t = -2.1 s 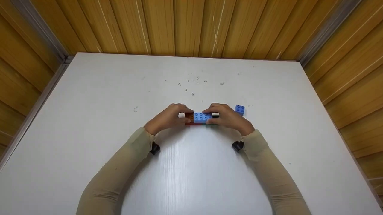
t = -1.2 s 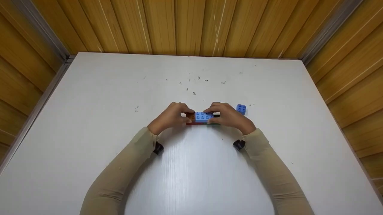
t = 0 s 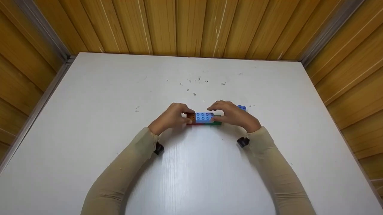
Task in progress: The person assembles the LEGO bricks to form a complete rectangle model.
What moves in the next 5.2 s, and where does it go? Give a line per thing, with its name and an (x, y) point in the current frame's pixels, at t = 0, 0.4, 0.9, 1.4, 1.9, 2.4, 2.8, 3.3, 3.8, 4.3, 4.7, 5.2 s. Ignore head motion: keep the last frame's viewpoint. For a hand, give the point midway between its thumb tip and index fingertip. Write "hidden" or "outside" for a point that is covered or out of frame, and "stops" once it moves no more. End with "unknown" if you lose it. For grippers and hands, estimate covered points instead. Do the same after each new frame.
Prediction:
small blue LEGO brick: (242, 108) (242, 108) (242, 108) (242, 108) (240, 110) (240, 110) (240, 110) (238, 109) (233, 109) (228, 109) (224, 109) (220, 111)
right hand: (212, 118) (218, 115) (230, 110) (239, 110) (243, 111) (244, 111) (244, 111) (242, 111) (236, 110) (231, 112) (226, 113) (222, 114)

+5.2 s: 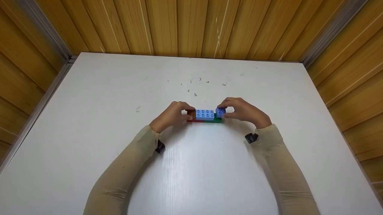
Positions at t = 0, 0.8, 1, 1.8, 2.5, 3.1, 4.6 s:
small brown LEGO brick: (191, 114) (192, 114) (191, 114) (191, 114) (191, 114) (191, 114) (194, 104)
red, green and light blue LEGO assembly: (205, 116) (205, 117) (205, 117) (204, 117) (204, 116) (204, 116) (206, 108)
left hand: (197, 116) (197, 116) (197, 116) (197, 116) (197, 116) (197, 117) (195, 104)
right hand: (223, 115) (220, 117) (220, 117) (219, 118) (219, 118) (219, 118) (221, 106)

